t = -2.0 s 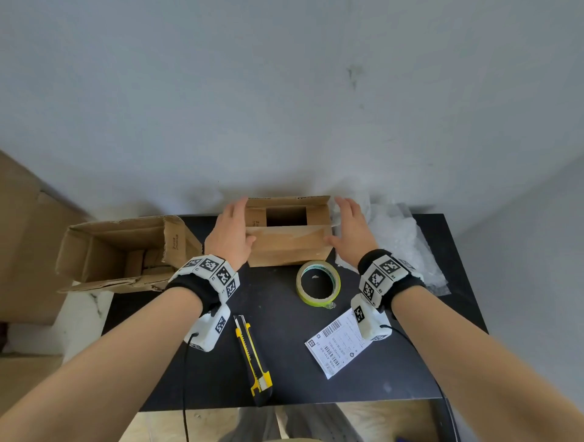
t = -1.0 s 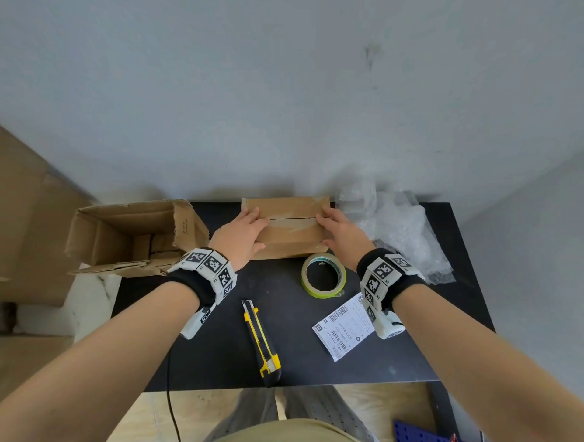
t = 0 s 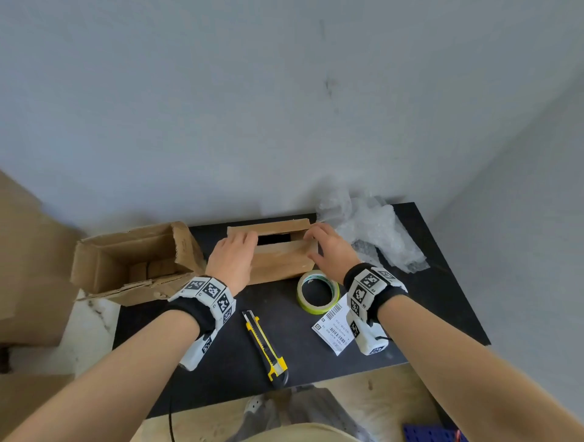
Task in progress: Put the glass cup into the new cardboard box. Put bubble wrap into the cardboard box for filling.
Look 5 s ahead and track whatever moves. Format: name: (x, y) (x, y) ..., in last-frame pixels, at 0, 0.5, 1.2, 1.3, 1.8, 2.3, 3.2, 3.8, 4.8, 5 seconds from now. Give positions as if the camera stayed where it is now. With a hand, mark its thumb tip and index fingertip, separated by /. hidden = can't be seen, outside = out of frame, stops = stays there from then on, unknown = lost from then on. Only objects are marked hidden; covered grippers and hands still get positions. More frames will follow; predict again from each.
small brown cardboard box: (276, 252) (277, 244) (277, 244) (277, 244) (277, 244) (277, 244) (270, 254) (272, 252) (264, 250) (263, 250)
crumpled bubble wrap piece: (370, 221) (370, 221) (370, 221) (370, 217) (380, 201) (340, 187) (301, 203) (286, 225) (282, 230) (279, 232)
left hand: (251, 263)/(254, 242) (316, 236)/(320, 220) (358, 237)/(364, 215) (360, 235)/(365, 212) (378, 201)/(374, 190) (330, 184)/(329, 176) (264, 245)/(258, 216) (223, 295)/(248, 272) (231, 274)/(273, 253) (242, 278)/(259, 251)
right hand: (312, 254)/(306, 240) (350, 245)/(347, 228) (381, 230)/(376, 213) (381, 227)/(378, 217) (389, 199)/(386, 192) (347, 187)/(350, 163) (300, 206)/(302, 180) (290, 226)/(284, 204) (289, 232)/(279, 213) (288, 233)/(276, 219)

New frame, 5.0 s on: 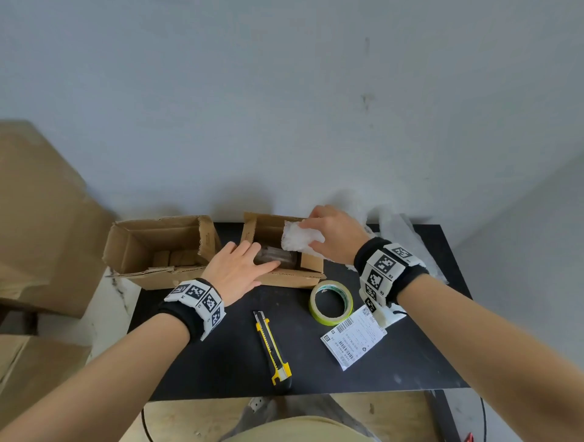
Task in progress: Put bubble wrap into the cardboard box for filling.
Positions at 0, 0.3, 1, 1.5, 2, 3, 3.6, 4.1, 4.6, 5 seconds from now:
crumpled bubble wrap piece: (300, 238) (285, 243) (263, 253) (262, 253) (265, 255) (261, 249) (262, 249) (252, 251) stops
left hand: (259, 278)/(279, 253) (229, 277)/(256, 257) (251, 292)/(244, 279) (249, 270)/(261, 236) (251, 270)/(271, 242) (248, 269)/(258, 247) (244, 270)/(259, 253) (244, 274)/(249, 267) (305, 243)/(308, 229) (389, 257)/(398, 244)
right hand: (309, 239)/(299, 225) (290, 244)/(282, 227) (261, 244)/(269, 235) (273, 251)/(266, 244) (290, 265)/(279, 249) (303, 251)/(303, 251) (316, 249)/(309, 248) (321, 255)/(313, 256) (332, 243)/(329, 228) (408, 256)/(401, 246)

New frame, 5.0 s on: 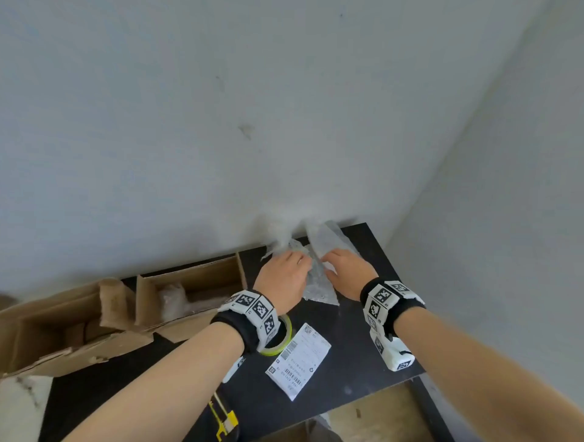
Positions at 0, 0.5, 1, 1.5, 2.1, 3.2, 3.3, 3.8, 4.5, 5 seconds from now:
long bubble wrap piece: (330, 242) (330, 242) (340, 252) (353, 238) (246, 220) (191, 251) (194, 249) (189, 248) (196, 284) (216, 277)
left hand: (305, 275)/(311, 259) (331, 284)/(341, 257) (329, 285)/(341, 265) (334, 243)/(347, 225) (215, 207)/(212, 204) (167, 236)/(160, 213) (170, 241)/(162, 199) (173, 306)/(177, 302) (193, 331)/(177, 278) (194, 334)/(181, 275)
right hand: (326, 267)/(321, 258) (352, 280)/(345, 257) (359, 276)/(350, 272) (371, 232)/(363, 230) (268, 189)/(258, 180) (185, 244)/(189, 227) (186, 242)/(189, 226) (201, 254)/(194, 244) (224, 313)/(216, 310) (223, 299)/(225, 299)

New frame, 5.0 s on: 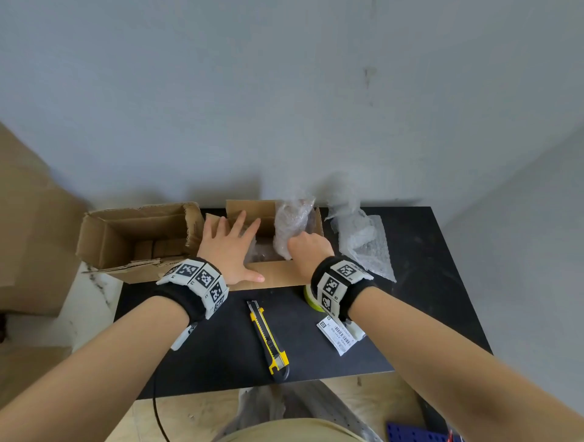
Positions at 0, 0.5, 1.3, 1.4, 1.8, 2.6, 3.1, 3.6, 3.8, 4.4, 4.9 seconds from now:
small brown cardboard box: (266, 246) (264, 247) (274, 247) (276, 247) (278, 244) (280, 244) (282, 242) (280, 242) (279, 244) (279, 240) (276, 240)
long bubble wrap piece: (292, 226) (297, 225) (299, 230) (299, 230) (298, 229) (299, 234) (302, 233) (298, 238) stops
left hand: (266, 275)/(260, 217) (268, 277)/(282, 229) (275, 278)/(284, 238) (277, 280)/(287, 240) (274, 275)/(295, 233) (278, 274)/(280, 244) (278, 276)/(292, 232) (278, 274)/(295, 239) (278, 276)/(295, 242) (282, 266)/(298, 238) (336, 228)/(344, 214)
right hand: (298, 248)/(297, 249) (304, 251)/(302, 238) (295, 267)/(296, 241) (301, 270)/(298, 242) (312, 278)/(304, 254) (309, 272)/(310, 263) (305, 273)/(302, 227) (303, 267)/(299, 237) (302, 270)/(302, 230) (299, 256)/(299, 226) (364, 235)/(360, 212)

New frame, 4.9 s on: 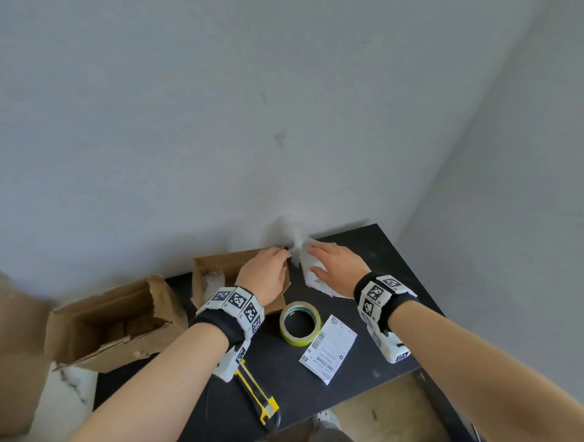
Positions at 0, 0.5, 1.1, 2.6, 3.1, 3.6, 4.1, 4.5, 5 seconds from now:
flat bubble wrap sheet: (316, 266) (316, 266) (331, 266) (231, 245) (239, 258) (238, 253) (235, 276) (247, 276) (243, 279)
left hand: (286, 264)/(292, 250) (324, 291)/(331, 272) (328, 284)/(328, 279) (213, 240)/(205, 213) (233, 258)/(210, 238) (219, 255)/(221, 254) (207, 289)/(216, 284) (229, 306)/(231, 299) (236, 305)/(237, 286)
right hand: (311, 264)/(305, 245) (349, 288)/(342, 273) (355, 278)/(353, 281) (224, 242)/(234, 231) (239, 247)/(242, 230) (264, 259)/(260, 248) (274, 291)/(255, 289) (287, 284)/(269, 280) (268, 288)/(254, 270)

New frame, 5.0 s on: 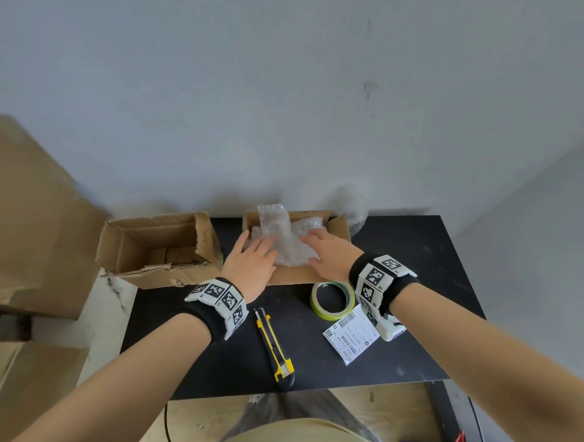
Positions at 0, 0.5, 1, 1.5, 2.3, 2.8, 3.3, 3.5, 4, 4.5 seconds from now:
left hand: (275, 263)/(279, 244) (276, 265)/(273, 249) (280, 265)/(277, 241) (281, 271)/(274, 244) (279, 271)/(280, 234) (287, 256)/(284, 240) (278, 264)/(278, 235) (279, 272)/(275, 239) (280, 271)/(283, 235) (279, 277)/(275, 237)
right hand: (311, 255)/(299, 233) (291, 255)/(284, 237) (316, 256)/(306, 247) (296, 253)/(296, 234) (312, 236)/(309, 226) (309, 244)/(305, 232) (312, 242)/(302, 231) (308, 262)/(305, 242) (315, 269)/(297, 233) (309, 277)/(293, 233)

